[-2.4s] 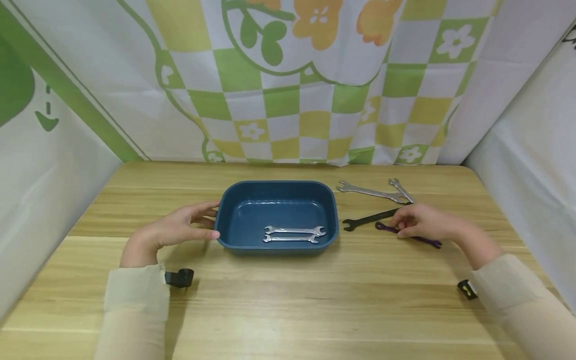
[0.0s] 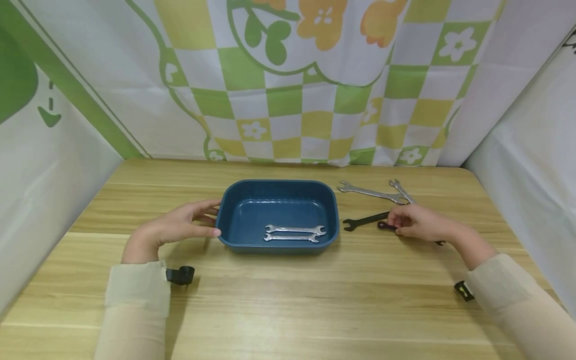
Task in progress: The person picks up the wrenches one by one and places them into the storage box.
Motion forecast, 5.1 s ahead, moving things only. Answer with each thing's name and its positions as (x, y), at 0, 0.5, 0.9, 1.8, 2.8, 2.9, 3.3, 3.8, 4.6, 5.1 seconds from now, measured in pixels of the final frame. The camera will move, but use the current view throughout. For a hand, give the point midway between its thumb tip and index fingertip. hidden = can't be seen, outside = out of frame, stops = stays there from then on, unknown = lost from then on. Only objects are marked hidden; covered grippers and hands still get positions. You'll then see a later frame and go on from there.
purple ring wrench: (409, 233) (408, 229) (408, 225) (377, 210) (327, 204) (322, 204) (305, 207) (294, 209) (294, 214) (298, 217)
right hand: (382, 229) (382, 225) (380, 221) (353, 206) (307, 203) (301, 204) (284, 207) (272, 209) (273, 215) (277, 217)

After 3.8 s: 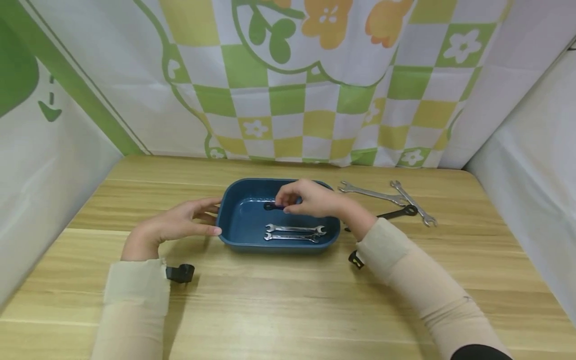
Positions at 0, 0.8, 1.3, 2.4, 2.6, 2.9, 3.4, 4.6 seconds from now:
purple ring wrench: (295, 209) (295, 214) (299, 216) (298, 220) stops
right hand: (273, 209) (274, 214) (278, 216) (278, 219) (279, 220) (279, 219) (288, 211) (347, 198)

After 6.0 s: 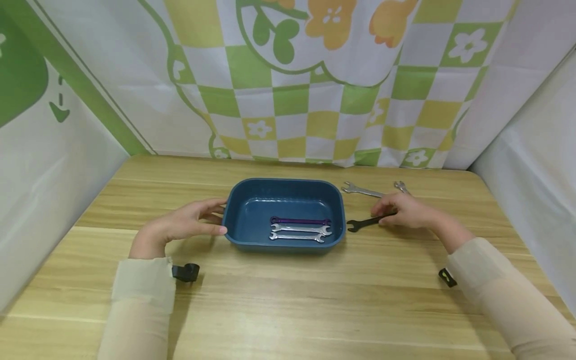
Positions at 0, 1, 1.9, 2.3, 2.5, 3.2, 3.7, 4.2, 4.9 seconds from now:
black wrench: (383, 217) (384, 218) (387, 224) (388, 225) (388, 222) (387, 213) (384, 203) (370, 197) hidden
right hand: (365, 219) (370, 222) (371, 226) (371, 226) (371, 223) (370, 214) (367, 204) (351, 197) unknown

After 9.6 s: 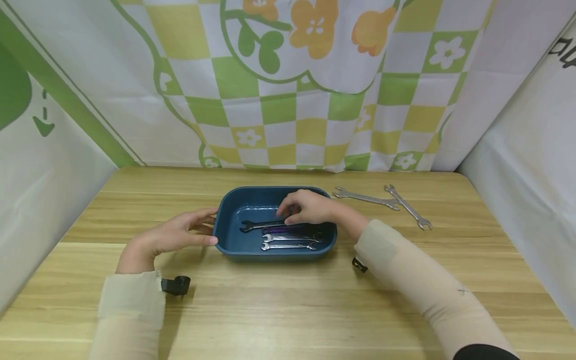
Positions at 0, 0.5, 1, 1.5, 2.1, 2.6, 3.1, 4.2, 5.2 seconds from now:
large silver open-end wrench: (366, 199) (366, 199) (366, 199) (366, 199) (366, 199) (366, 202) (364, 206) (370, 210) (372, 207)
right hand: (275, 218) (298, 195) (331, 180) (345, 186) (350, 195) (349, 202) (349, 206) (353, 211) (355, 206)

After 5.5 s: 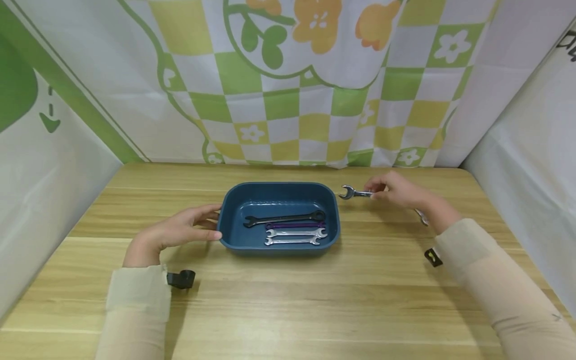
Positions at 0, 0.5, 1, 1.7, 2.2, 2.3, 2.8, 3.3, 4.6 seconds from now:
large silver open-end wrench: (375, 196) (368, 183) (346, 182) (303, 189) (287, 198) (287, 202) (286, 207) (286, 211) (284, 214)
right hand: (358, 194) (352, 182) (330, 181) (288, 191) (273, 200) (273, 203) (272, 208) (273, 211) (283, 208)

